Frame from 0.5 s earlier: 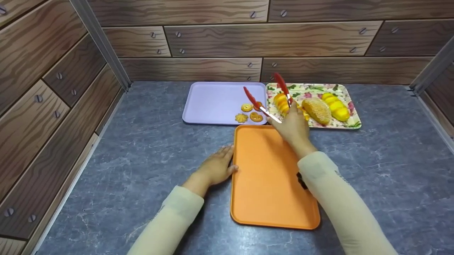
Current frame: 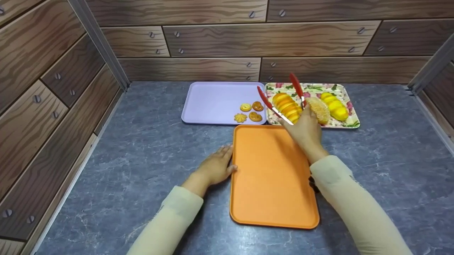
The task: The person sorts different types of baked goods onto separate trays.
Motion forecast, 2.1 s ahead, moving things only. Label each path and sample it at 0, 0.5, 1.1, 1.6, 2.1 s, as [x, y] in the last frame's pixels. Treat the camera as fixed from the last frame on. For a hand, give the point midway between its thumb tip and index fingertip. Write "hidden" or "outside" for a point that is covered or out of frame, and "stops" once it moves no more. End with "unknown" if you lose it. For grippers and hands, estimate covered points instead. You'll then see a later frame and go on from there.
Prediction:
red-tipped metal tongs: [287, 103] [300, 109] [315, 122] [330, 139] [337, 150]
right hand: [299, 115] [311, 121] [325, 133] [340, 150] [348, 162]

